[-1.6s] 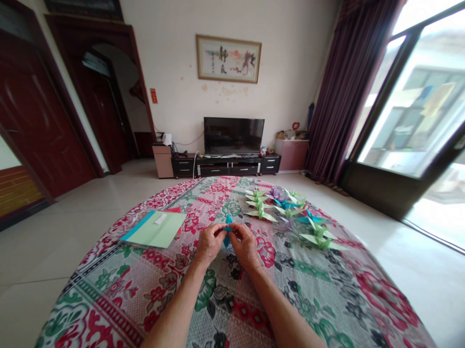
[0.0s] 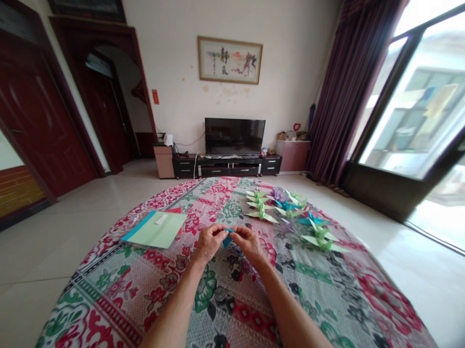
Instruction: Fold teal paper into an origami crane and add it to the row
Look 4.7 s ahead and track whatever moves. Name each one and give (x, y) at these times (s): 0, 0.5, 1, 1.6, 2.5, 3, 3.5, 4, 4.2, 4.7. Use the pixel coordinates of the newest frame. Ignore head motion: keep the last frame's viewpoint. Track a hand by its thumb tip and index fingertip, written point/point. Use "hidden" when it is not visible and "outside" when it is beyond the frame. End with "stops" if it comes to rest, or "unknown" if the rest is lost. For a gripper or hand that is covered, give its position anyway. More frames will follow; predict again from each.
right hand: (231, 234)/(230, 233) (233, 232)/(231, 234) (232, 232)/(230, 232) (231, 234)/(228, 234) (235, 229)/(235, 234) (239, 224)/(232, 229) (233, 231)/(230, 231) (234, 229)/(230, 231) (233, 229)/(230, 231) (230, 233)/(227, 232)

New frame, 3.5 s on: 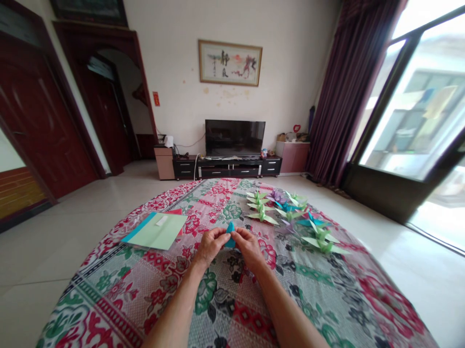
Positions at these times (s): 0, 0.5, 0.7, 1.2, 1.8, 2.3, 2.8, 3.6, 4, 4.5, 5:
left hand: (229, 235)/(232, 232) (230, 234)/(232, 233) (230, 235)/(232, 233) (227, 232)/(227, 237) (231, 235)/(232, 241) (229, 236)/(228, 240) (228, 233)/(229, 242) (226, 238)/(229, 237) (230, 238)/(230, 236) (228, 236)/(229, 234) (226, 238)/(224, 237)

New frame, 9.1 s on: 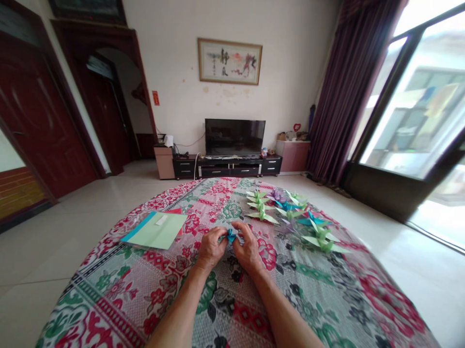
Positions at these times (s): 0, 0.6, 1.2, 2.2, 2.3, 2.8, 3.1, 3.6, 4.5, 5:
right hand: (237, 239)/(232, 226) (234, 237)/(230, 229) (235, 236)/(235, 227) (236, 236)/(233, 235) (236, 236)/(233, 234) (233, 235)/(231, 235) (234, 233)/(231, 237) (236, 231)/(237, 244) (236, 232)/(235, 234) (243, 225)/(242, 239)

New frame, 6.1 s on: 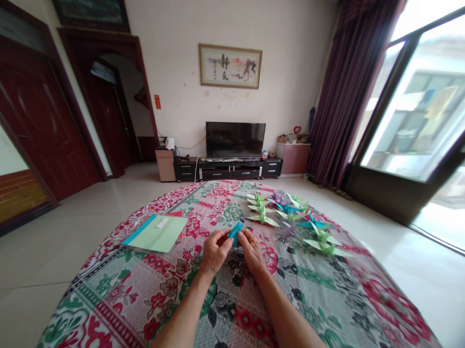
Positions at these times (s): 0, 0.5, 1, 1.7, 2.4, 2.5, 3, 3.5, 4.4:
teal origami paper crane: (235, 233) (237, 234) (238, 237) (232, 233) (227, 245) (227, 245) (225, 245) (228, 234) (231, 240)
left hand: (231, 238)/(232, 232) (230, 241)/(232, 235) (233, 244)/(236, 238) (230, 239)/(230, 239) (227, 234)/(227, 238) (227, 234)/(226, 238) (224, 232)/(223, 240) (228, 236)/(226, 226) (229, 234)/(227, 237)
right hand: (239, 233)/(235, 237) (236, 239)/(234, 238) (238, 240)/(236, 239) (235, 238)/(234, 234) (228, 246)/(230, 245) (228, 247)/(230, 244) (225, 248)/(226, 247) (229, 240)/(230, 238) (233, 245)/(231, 242)

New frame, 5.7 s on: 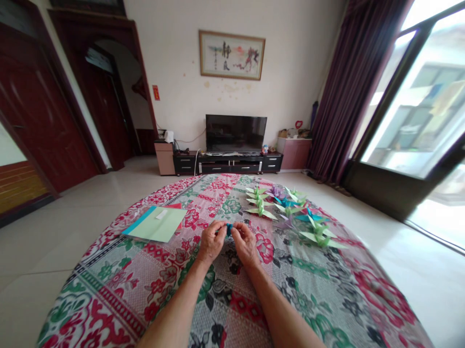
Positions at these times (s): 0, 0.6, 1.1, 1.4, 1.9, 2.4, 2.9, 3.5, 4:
left hand: (226, 226)/(231, 224) (224, 225)/(226, 226) (220, 224)/(222, 223) (222, 225)/(224, 226) (226, 228)/(227, 225) (220, 225)/(220, 224) stops
right hand: (233, 229)/(232, 228) (236, 226)/(237, 223) (238, 226)/(239, 220) (235, 228)/(239, 221) (231, 231)/(232, 228) (233, 230)/(234, 226) (233, 226)/(235, 224) stops

